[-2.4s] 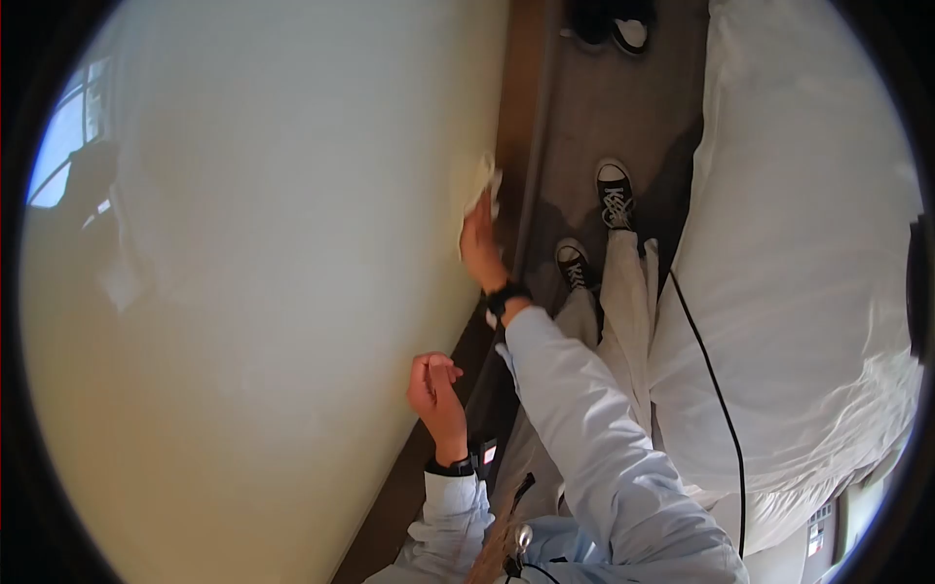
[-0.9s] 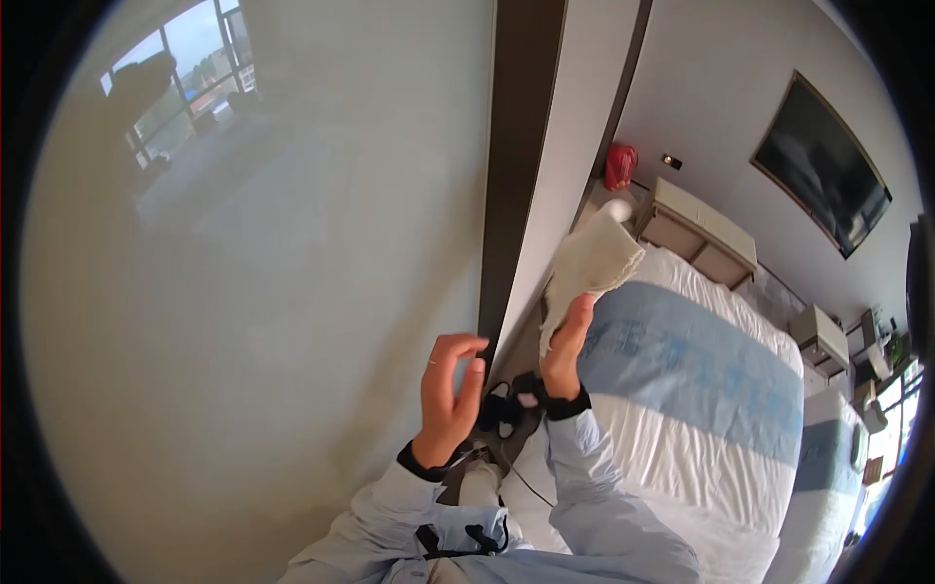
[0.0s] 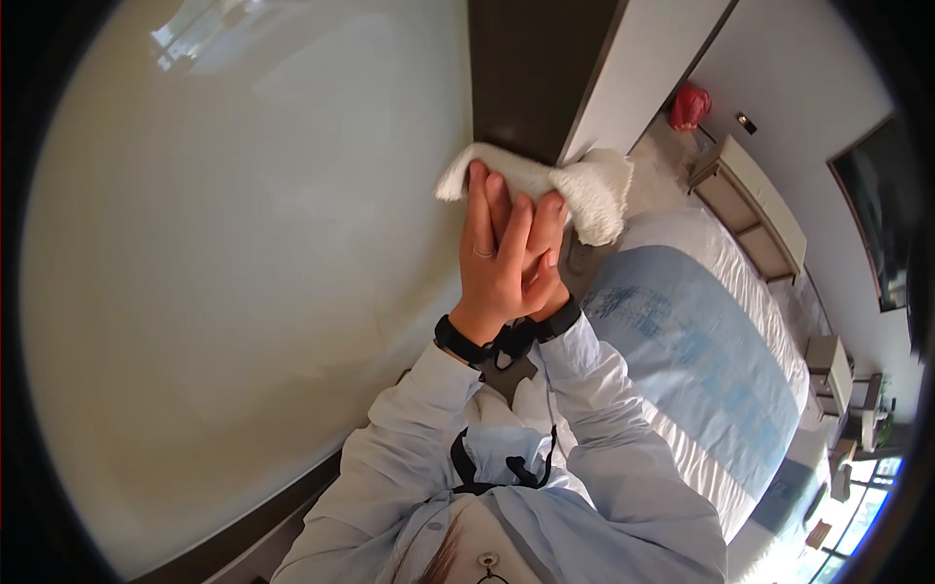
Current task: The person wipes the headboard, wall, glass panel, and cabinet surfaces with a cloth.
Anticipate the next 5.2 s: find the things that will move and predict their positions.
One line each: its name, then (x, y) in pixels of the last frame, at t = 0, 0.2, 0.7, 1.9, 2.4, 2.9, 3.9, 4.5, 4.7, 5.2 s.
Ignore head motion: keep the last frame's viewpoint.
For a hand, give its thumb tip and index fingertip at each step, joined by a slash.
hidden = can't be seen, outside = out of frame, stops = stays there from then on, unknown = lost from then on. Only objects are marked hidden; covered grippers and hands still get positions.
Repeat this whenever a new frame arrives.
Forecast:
white cleaning cloth: (538, 181) (529, 226) (507, 277) (506, 301) (719, 229) outside (632, 24) (635, 30) (598, 7) (601, 16)
left hand: (553, 249)/(526, 188) (536, 274)/(508, 220) (502, 304)/(492, 272) (487, 315)/(485, 282) (501, 401)/(521, 384) (553, 265)/(585, 247) (589, 99)/(576, 57) (625, 107)/(610, 78) (701, 127)/(688, 123) (690, 69)/(621, 18)
right hand: (485, 231)/(473, 192) (483, 253)/(475, 224) (476, 297)/(479, 275) (499, 340)/(506, 312) (627, 300)/(696, 259) (564, 63)/outside (627, 64)/(630, 10) (636, 66)/(627, 18) (602, 62)/(585, 12) (598, 80)/(588, 24)

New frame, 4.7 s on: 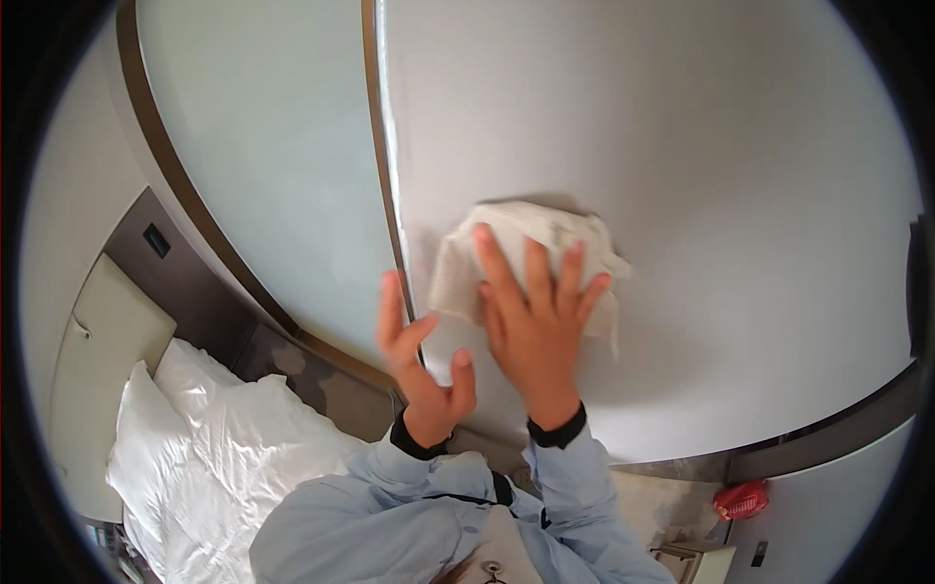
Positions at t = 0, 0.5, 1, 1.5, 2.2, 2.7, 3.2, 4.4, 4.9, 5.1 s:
white cleaning cloth: (526, 255) (525, 263) (827, 346) (808, 410) (716, 352) (451, 242) (505, 331) (735, 426) (560, 372) (471, 327)
left hand: (453, 340)/(430, 314) (530, 337)/(504, 262) (800, 407)/(821, 364) (776, 448)/(800, 422) (687, 398)/(719, 365) (447, 308)/(435, 252) (534, 371)/(492, 316) (706, 452)/(731, 430) (563, 414)/(562, 374) (489, 377)/(461, 326)
right hand: (494, 285)/(483, 241) (483, 291)/(496, 254) (799, 348)/(825, 329) (788, 407)/(818, 400) (641, 357)/(696, 337) (404, 259)/(416, 217) (487, 379)/(476, 344) (708, 415)/(733, 400) (516, 392)/(517, 360) (450, 356)/(451, 339)

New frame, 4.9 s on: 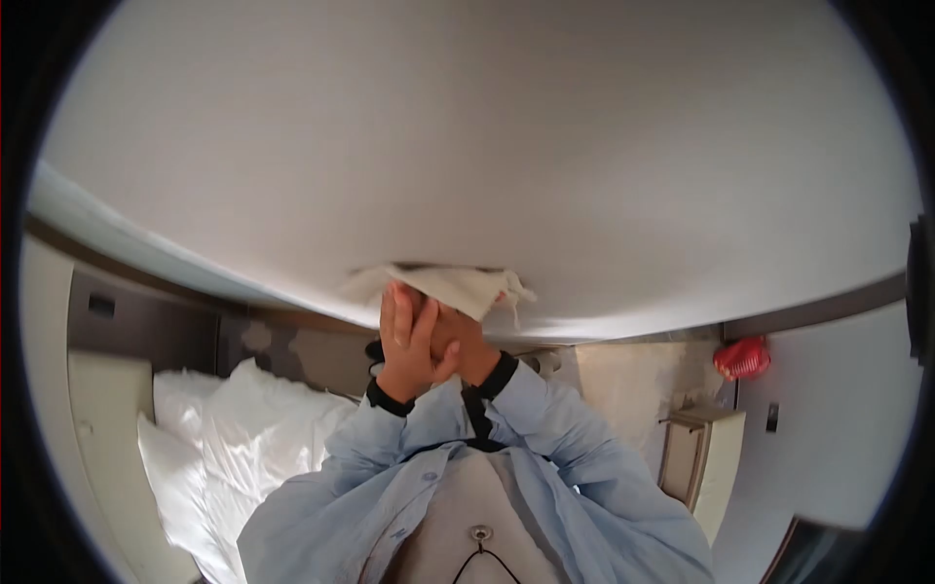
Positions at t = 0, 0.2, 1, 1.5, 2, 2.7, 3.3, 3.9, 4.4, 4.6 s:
white cleaning cloth: (443, 286) (315, 271) (404, 304) (613, 300) (717, 311) (560, 321) (350, 311) (456, 329) (588, 329) (632, 331)
left hand: (456, 337)/(430, 294) (346, 323)/(298, 277) (444, 338)/(410, 299) (615, 341)/(621, 299) (699, 345)/(721, 325) (554, 357)/(566, 326) (364, 334)/(337, 304) (450, 362)/(445, 329) (575, 369)/(593, 345) (623, 364)/(641, 348)
right hand: (403, 320)/(395, 283) (310, 308)/(306, 289) (402, 323)/(394, 303) (589, 302)/(603, 280) (687, 307)/(705, 298) (523, 329)/(535, 309) (350, 324)/(330, 303) (453, 343)/(441, 324) (571, 347)/(580, 333) (609, 335)/(623, 322)

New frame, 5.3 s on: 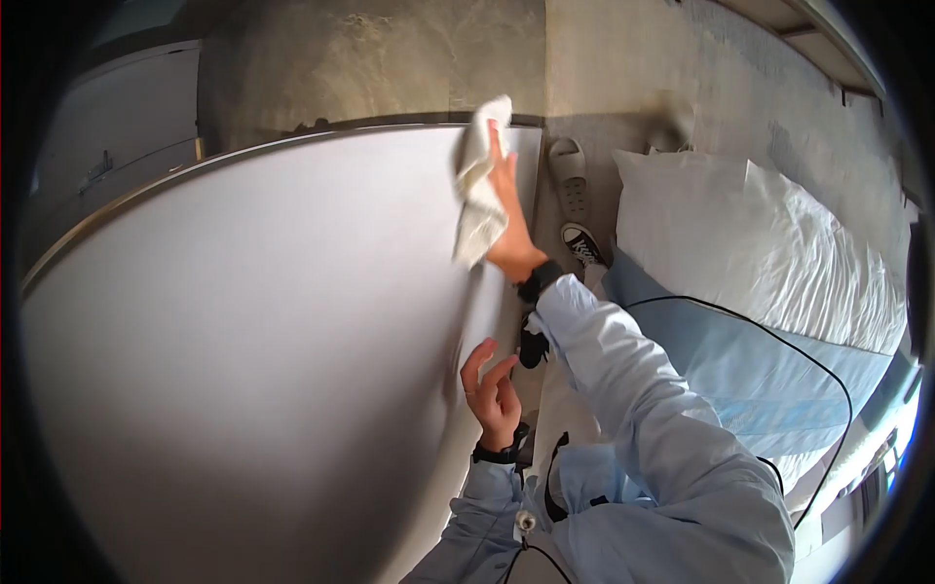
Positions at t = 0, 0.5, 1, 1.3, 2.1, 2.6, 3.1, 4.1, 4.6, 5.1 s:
white cleaning cloth: (481, 182) (436, 200) (517, 189) (509, 179) (505, 164) (437, 314) (491, 266) (423, 349) (469, 388) (503, 284)
left hand: (498, 371)/(514, 352) (491, 343)/(503, 333) (506, 331)/(518, 323) (502, 328)/(518, 319) (509, 333)/(519, 321) (489, 392)/(479, 379) (522, 311)/(512, 278) (494, 389)/(467, 365) (505, 418)/(490, 400) (531, 324)/(519, 307)
right hand: (453, 203)/(472, 135) (415, 267)/(433, 136) (508, 210)/(513, 180) (507, 217)/(508, 197) (500, 196)/(503, 138) (441, 369)/(412, 366) (476, 308)/(471, 267) (436, 422)/(403, 421) (453, 430)/(440, 420) (499, 308)/(496, 283)

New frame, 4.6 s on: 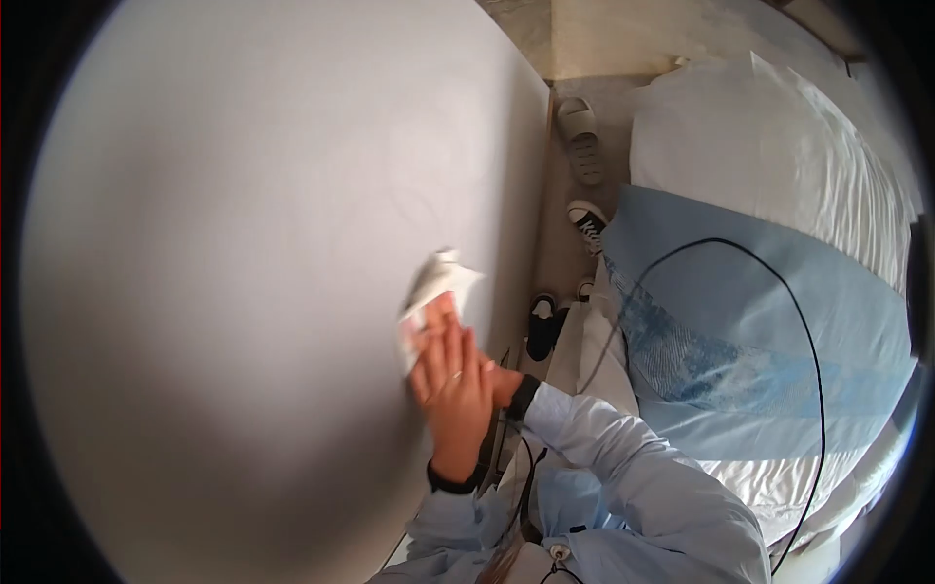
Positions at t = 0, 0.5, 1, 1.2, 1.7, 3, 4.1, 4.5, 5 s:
white cleaning cloth: (435, 299) (495, 201) (483, 158) (485, 257) (435, 272) (449, 343) (486, 369) (467, 329) (228, 527)
left hand: (486, 359)/(467, 329) (530, 254)/(514, 232) (519, 225)/(507, 209) (521, 314)/(513, 305) (481, 355)/(479, 331) (459, 456)/(422, 443) (469, 430)/(449, 413) (475, 428)/(449, 407) outside/(264, 548)
right hand: (406, 361)/(384, 331) (489, 230)/(487, 198) (462, 200)/(453, 154) (468, 288)/(469, 251) (400, 332)/(394, 282) (417, 384)/(409, 345) (478, 357)/(487, 346) (462, 346)/(469, 312) (279, 572)/(203, 498)

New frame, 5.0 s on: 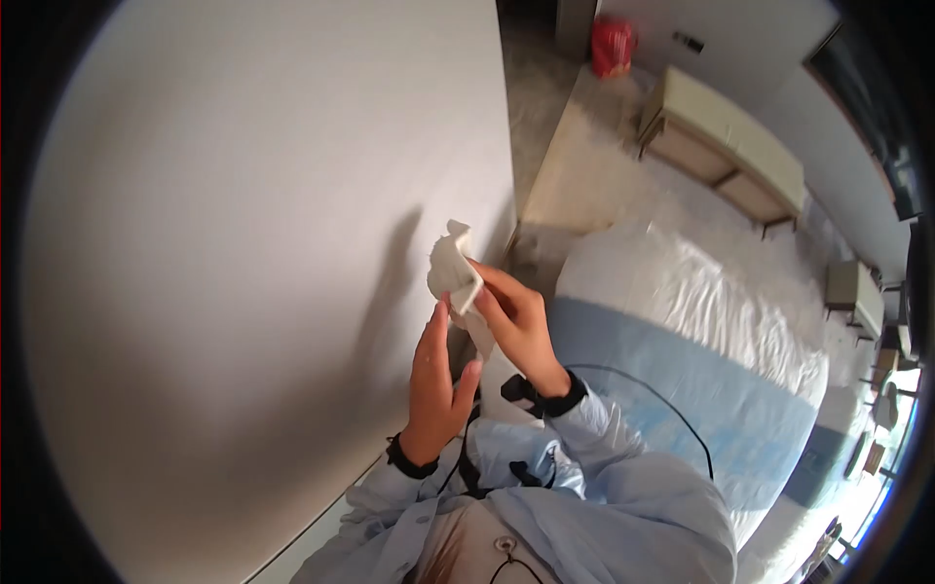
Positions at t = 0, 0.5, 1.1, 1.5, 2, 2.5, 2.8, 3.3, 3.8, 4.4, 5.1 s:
white cleaning cloth: (456, 277) (566, 101) (538, 20) outside outside outside outside (451, 87) (443, 97) (484, 158) (489, 194)
left hand: (477, 360)/(440, 305) (548, 160)/(544, 134) (540, 87)/(540, 71) (504, 46)/(489, 32) (566, 54)/(546, 39) outside outside (498, 84)/(464, 82) (489, 95)/(456, 88) (517, 141)/(505, 146) (528, 164)/(524, 156)
right hand: (474, 292)/(462, 262) (585, 107)/(573, 93) (554, 8)/(542, 3) outside outside unknown

